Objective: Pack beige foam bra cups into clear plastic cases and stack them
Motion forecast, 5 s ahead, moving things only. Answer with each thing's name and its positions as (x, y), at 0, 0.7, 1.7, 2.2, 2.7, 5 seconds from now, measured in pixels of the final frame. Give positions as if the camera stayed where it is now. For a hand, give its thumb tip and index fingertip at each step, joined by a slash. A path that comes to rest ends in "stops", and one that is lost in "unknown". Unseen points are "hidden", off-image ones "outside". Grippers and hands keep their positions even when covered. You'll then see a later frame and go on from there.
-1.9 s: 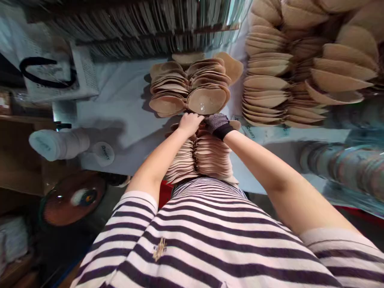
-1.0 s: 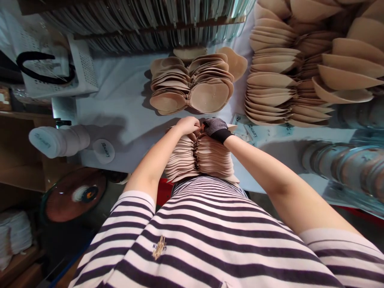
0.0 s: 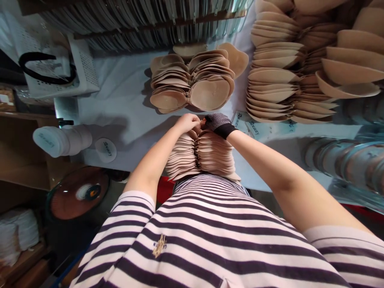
stack of beige foam bra cups: (199, 154) (199, 154) (199, 154) (199, 155) (198, 153) (187, 130)
left hand: (197, 123)/(199, 125) (198, 123)/(200, 125) (197, 124)/(199, 126) (196, 123)/(198, 124) (193, 122)/(193, 120) (204, 144)/(202, 142)
right hand: (203, 122)/(203, 121) (205, 122)/(201, 122) (202, 126)/(202, 126) (203, 124)/(199, 124) (205, 119)/(202, 117) (212, 165)/(211, 158)

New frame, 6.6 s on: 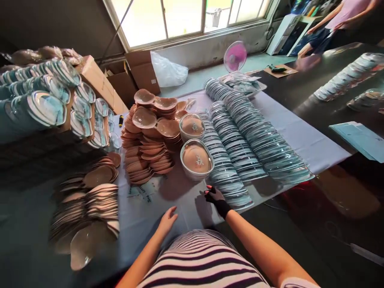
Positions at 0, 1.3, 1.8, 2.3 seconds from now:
left hand: (179, 214)/(179, 208) (160, 208)/(159, 205) (109, 235)/(117, 235) (91, 224)/(92, 221)
right hand: (205, 190)/(207, 186) (186, 209)/(187, 207) (146, 225)/(152, 216) (125, 214)/(125, 211)

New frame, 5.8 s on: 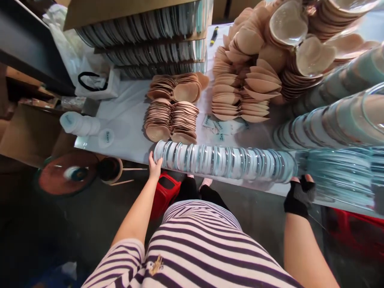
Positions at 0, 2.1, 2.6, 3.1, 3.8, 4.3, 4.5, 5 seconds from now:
row of clear plastic cases: (225, 162) (233, 161) stops
pair of beige bra cups: hidden hidden hidden (168, 135) (170, 132) (154, 156) (157, 162) (170, 176)
small white printed packet: hidden hidden hidden hidden hidden (169, 151) (170, 156) (188, 174)

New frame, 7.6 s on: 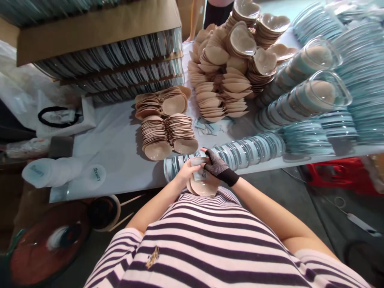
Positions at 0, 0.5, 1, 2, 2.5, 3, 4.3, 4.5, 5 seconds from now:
pair of beige bra cups: (203, 179) (251, 156) (283, 164) (281, 159) (277, 161) (275, 154) hidden hidden hidden
small white printed packet: (200, 168) (245, 154) (279, 161) hidden hidden hidden hidden hidden hidden
left hand: (203, 165)/(201, 157) (248, 155)/(242, 147) (285, 168)/(280, 156) (270, 152)/(271, 152) (270, 150)/(272, 149) (270, 155)/(278, 144) (277, 160)/(281, 147) (274, 157)/(281, 144) (191, 149)/(192, 147)

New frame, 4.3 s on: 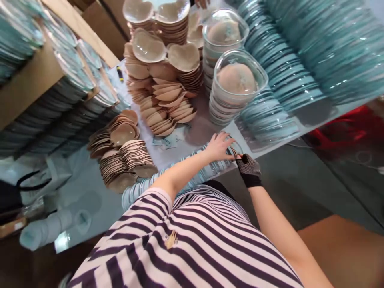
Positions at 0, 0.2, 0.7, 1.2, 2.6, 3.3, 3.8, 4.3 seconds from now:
pair of beige bra cups: (132, 177) (132, 177) (132, 177) (132, 177) (133, 175) (134, 173) (134, 174) (125, 173)
left hand: (232, 158)/(234, 141) (226, 157)/(230, 140) (142, 176)/(145, 172) (138, 168)/(141, 165) (135, 175)/(137, 171) (136, 174)/(139, 173) (135, 172)/(139, 170) (125, 174)/(129, 174)
right hand: (236, 156)/(235, 157) (238, 152)/(238, 158) (171, 144)/(171, 139) (174, 143)/(175, 142) (141, 173)/(141, 170) (138, 172)/(141, 170) (136, 174)/(138, 172) (129, 162)/(134, 161)

